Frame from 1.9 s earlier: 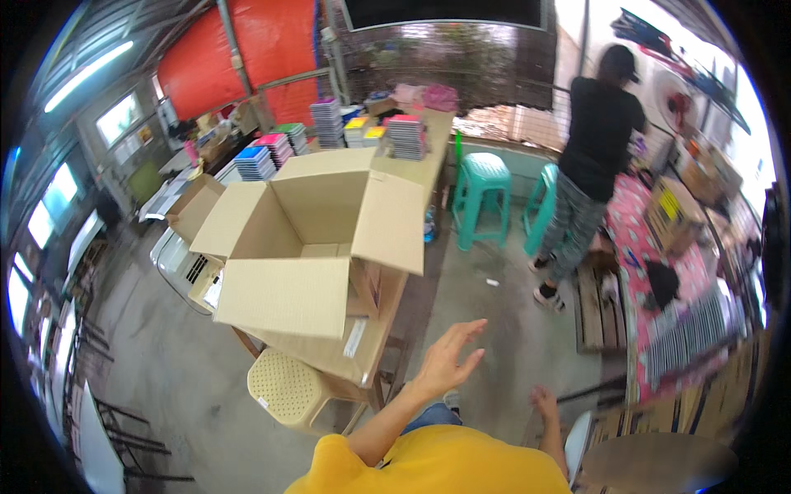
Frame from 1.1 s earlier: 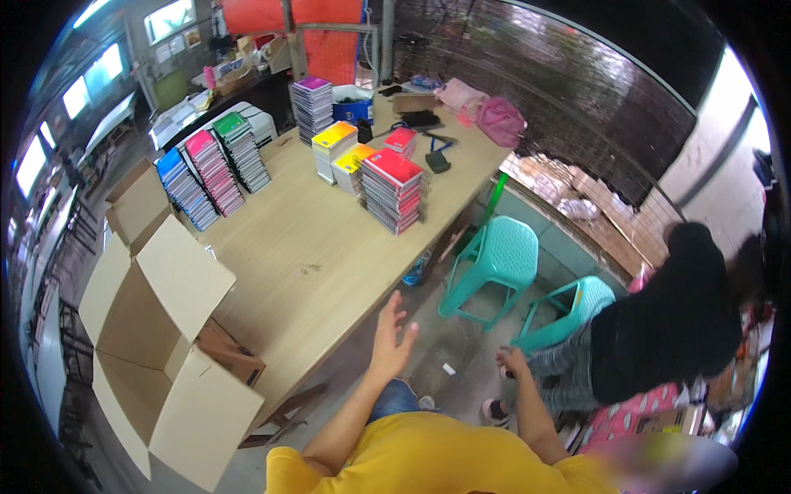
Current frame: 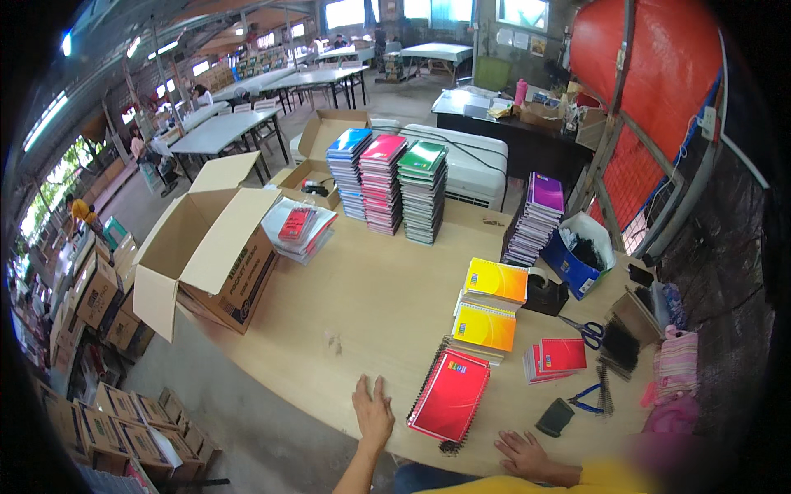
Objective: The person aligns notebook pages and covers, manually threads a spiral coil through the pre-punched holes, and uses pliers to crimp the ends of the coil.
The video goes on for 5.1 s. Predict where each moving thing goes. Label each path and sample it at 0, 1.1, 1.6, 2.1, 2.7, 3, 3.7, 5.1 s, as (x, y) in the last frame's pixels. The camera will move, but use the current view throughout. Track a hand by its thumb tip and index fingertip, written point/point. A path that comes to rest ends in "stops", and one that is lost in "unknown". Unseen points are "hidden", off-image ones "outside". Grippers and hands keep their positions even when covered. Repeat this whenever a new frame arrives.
small red notebook: (562, 354) (551, 346) (558, 364) (531, 423) (531, 429) (533, 428) (537, 428) (541, 420)
dark green rubber pad: (555, 417) (559, 418) (594, 415) (594, 415) (594, 415) (594, 415) (594, 415) hidden
black spiral coil: hidden hidden hidden hidden (592, 396) (571, 412) (573, 421) hidden
left hand: (389, 398)/(382, 379) (530, 335)/(513, 331) (529, 363)/(534, 347) (513, 423)/(510, 418) (518, 426)/(513, 423) (523, 426)/(518, 422) (529, 426)/(523, 422) (537, 415)/(528, 412)
right hand: (501, 465)/(497, 444) (540, 424)/(543, 405) (594, 398)/(605, 382) (603, 361)/(607, 357) (586, 397)/(583, 393) (566, 417)/(561, 414) (568, 423)/(566, 420) (556, 414)/(555, 402)

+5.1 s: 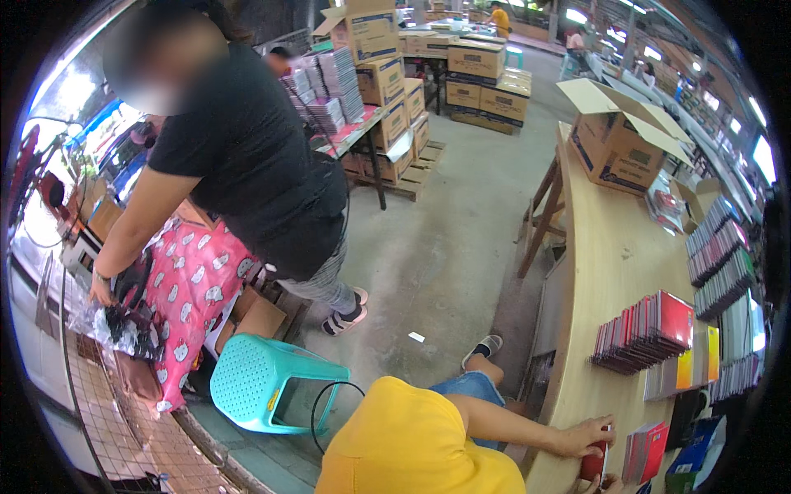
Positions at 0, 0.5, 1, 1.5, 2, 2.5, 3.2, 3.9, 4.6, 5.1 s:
small red notebook: (593, 462) (598, 457) (587, 460) (575, 464) (576, 456) (573, 464) (568, 467) (582, 453) (583, 455) (678, 306)
blue-handled pliers: outside outside outside outside outside outside outside (634, 489) (627, 469) outside
dark green rubber pad: hidden hidden hidden (600, 491) (614, 491) (619, 481) (622, 466) (642, 488) stops
black spiral coil: hidden hidden hidden hidden outside (565, 492) (570, 477) (595, 458) (603, 450) (692, 282)
left hand: (597, 457)/(606, 444) (599, 459)/(610, 447) (599, 466)/(615, 445) (583, 465)/(599, 443) (584, 461)/(599, 438) (580, 469)/(598, 445) (591, 447)/(608, 434) (606, 433)/(622, 411) (611, 440)/(629, 417) (674, 278)/(683, 267)
right hand: (599, 475)/(605, 473) (598, 471)/(607, 468) (593, 453)/(606, 437) outside/(596, 493) (606, 490)/(602, 472) (601, 478)/(605, 463) (610, 464)/(605, 454) (611, 492)/(638, 479) (608, 473)/(621, 464) outside

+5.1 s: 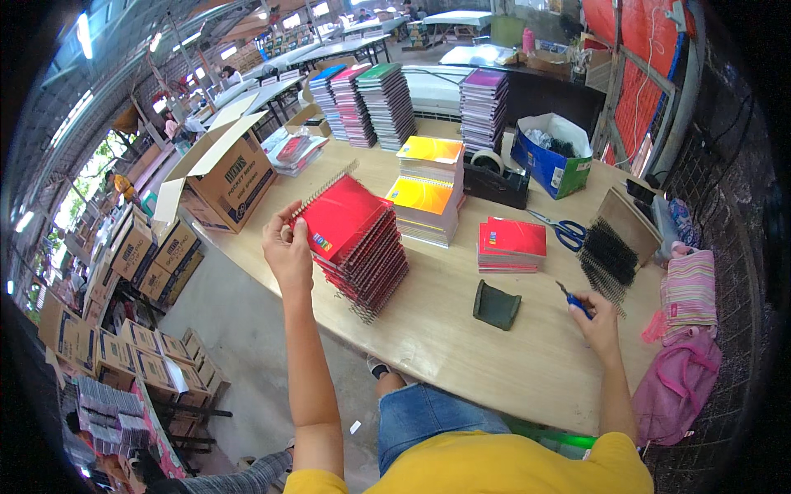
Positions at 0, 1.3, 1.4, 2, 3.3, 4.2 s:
small red notebook: (513, 238) (477, 278) (478, 291) (480, 319) stops
blue-handled pliers: (573, 300) (589, 316) stops
black spiral coil: (323, 189) (333, 204) stops
black spiral coil: hidden (599, 280) (603, 281) (526, 312) (522, 322) (514, 322)
left hand: (303, 220)/(298, 204) (442, 283)/(453, 249) (439, 298)/(453, 266) (458, 314)/(456, 309) (471, 321)/(455, 313) (476, 322)/(458, 314)
right hand: (572, 310)/(575, 299) (599, 284)/(605, 279) (601, 284)/(606, 278) (519, 312)/(515, 303) (515, 325)/(515, 317) (499, 328)/(503, 311)

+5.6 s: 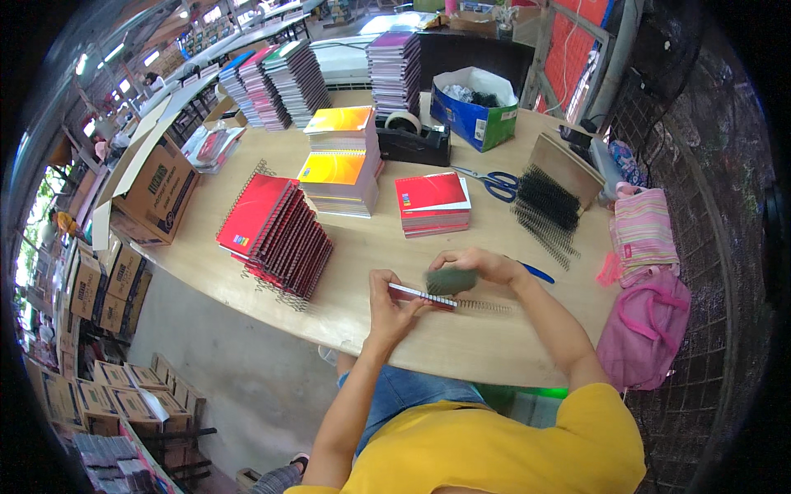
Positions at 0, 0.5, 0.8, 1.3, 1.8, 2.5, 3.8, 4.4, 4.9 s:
small red notebook: (423, 298) (420, 300) (425, 300) (420, 305) (427, 309) (430, 306) (262, 224) (256, 210) (256, 210)
small red notebook: (431, 191) (431, 191) (431, 191) (431, 191) (431, 191) (431, 191) (431, 191) (425, 190) (393, 279)
blue-handled pliers: (533, 270) (533, 270) (533, 270) (509, 266) (439, 267) (438, 279) (522, 281) stops
dark green rubber pad: (450, 279) (435, 263) (426, 273) (414, 273) (414, 273) (414, 273) (429, 288) (464, 287) (465, 285)
black spiral coil: (472, 304) (452, 305) (447, 300) (432, 292) (440, 294) (431, 285) hidden (276, 214) (276, 214)
left hand: (428, 299)/(398, 282) (408, 296)/(390, 277) (399, 292)/(390, 279) (391, 293)/(373, 263) (400, 291)/(382, 257) (405, 284)/(387, 254) (297, 160)/(298, 150) (402, 192)/(390, 187) (368, 295)/(362, 267)
right hand: (454, 263)/(436, 272) (447, 256)/(432, 263) (435, 261)/(421, 268) (501, 274)/(512, 248) (449, 288)/(438, 254) (450, 287)/(440, 266) (428, 317)/(419, 289) (521, 235)/(525, 225) (452, 311)/(450, 278)

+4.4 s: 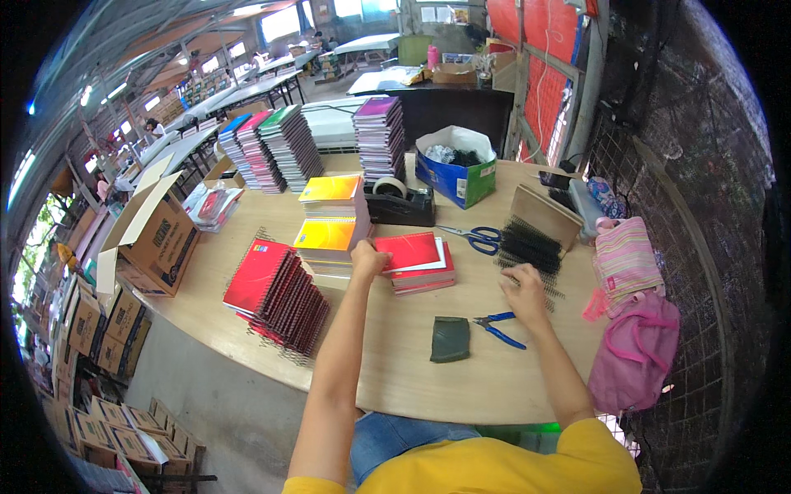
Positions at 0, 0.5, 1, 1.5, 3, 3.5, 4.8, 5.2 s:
small red notebook: (408, 251) (383, 337) (393, 337) (402, 345) (408, 347) (402, 352) (416, 357) (418, 357)
dark green rubber pad: (450, 338) (446, 338) (452, 330) (452, 330) (452, 330) (453, 318) (423, 324) (412, 327)
black spiral coil: hidden hidden (527, 279) (446, 325) (439, 336) (451, 344) (446, 355) (435, 353)
left hand: (386, 254)/(375, 250) (360, 353)/(352, 327) (380, 336)/(375, 327) (387, 344)/(381, 340) (391, 348)/(387, 343) (408, 351)/(383, 342) (396, 349)/(383, 337) (392, 347)/(378, 332)
right hand: (500, 284)/(503, 274) (440, 362)/(435, 332) (518, 279)/(524, 270) (447, 326)/(440, 321) (428, 351)/(430, 337) (472, 334)/(457, 314) (429, 319)/(422, 326) (420, 316)/(413, 324)

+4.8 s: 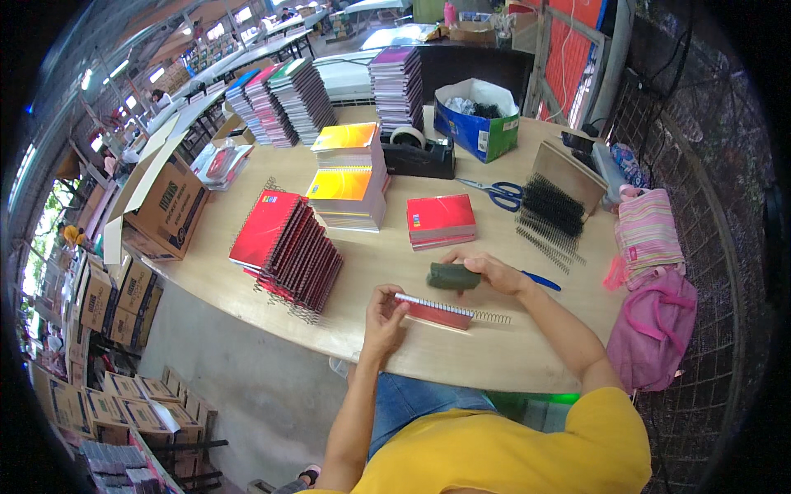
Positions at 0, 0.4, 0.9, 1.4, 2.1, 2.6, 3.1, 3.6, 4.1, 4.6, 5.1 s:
small red notebook: (436, 314) (439, 314) (435, 310) (439, 318) (393, 281) (262, 225) stops
small red notebook: (440, 214) (440, 214) (440, 214) (440, 214) (440, 214) (440, 214) (440, 214) (430, 248) (439, 308) stops
blue-handled pliers: (536, 279) (536, 279) (528, 279) (440, 284) (465, 240) (524, 277) (547, 281) stops
dark green rubber pad: (452, 277) (438, 280) (430, 282) stops
black spiral coil: (467, 314) (456, 311) (448, 292) (449, 298) (387, 248) (245, 214) stops
black spiral coil: hidden hidden hidden hidden hidden hidden hidden (546, 245) (533, 249) (503, 279) (484, 302)
left hand: (417, 305)/(403, 291) (412, 302)/(398, 286) (410, 296)/(391, 266) (414, 297)/(392, 266) (349, 274)/(333, 247) (237, 240)/(225, 235) (411, 210)/(390, 209) (395, 255)/(384, 225) (415, 309)/(416, 302) stops
right hand: (454, 273)/(445, 281) (444, 270)/(435, 279) (531, 292)/(542, 268) (450, 284)/(435, 265) (488, 257)/(484, 230) (528, 287)/(535, 268) (483, 309)/(487, 278) (530, 242)/(534, 236) (532, 256)/(525, 249) (507, 282)/(501, 274) (481, 307)/(478, 301)

